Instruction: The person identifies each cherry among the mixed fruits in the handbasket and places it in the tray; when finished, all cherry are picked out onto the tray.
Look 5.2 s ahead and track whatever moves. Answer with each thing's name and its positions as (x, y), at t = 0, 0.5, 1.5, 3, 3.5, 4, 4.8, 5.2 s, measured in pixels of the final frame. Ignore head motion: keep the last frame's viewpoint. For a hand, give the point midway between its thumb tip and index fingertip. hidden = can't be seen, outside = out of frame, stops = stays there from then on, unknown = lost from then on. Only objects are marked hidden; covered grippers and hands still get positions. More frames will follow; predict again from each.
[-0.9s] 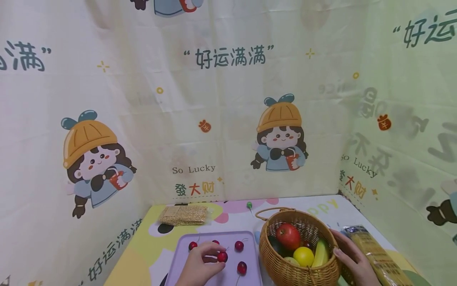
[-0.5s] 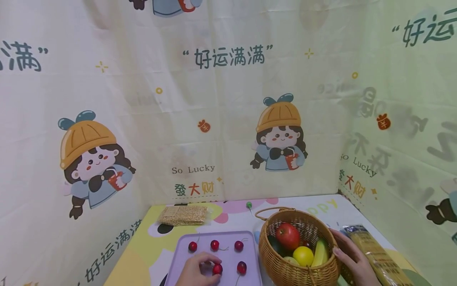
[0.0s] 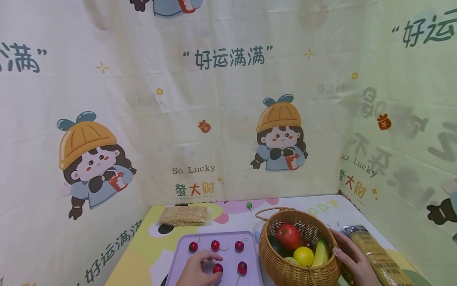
dark red cherry: (308, 245) (308, 245) hidden hidden hidden hidden (307, 239) (294, 240)
left hand: (222, 271) (247, 243) (318, 242) unknown

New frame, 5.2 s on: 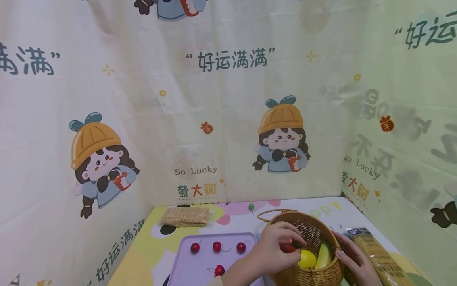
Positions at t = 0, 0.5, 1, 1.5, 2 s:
dark red cherry: (296, 243) (275, 251) (238, 257) (209, 262) hidden
left hand: (305, 252) (282, 256) (243, 261) (212, 268) unknown

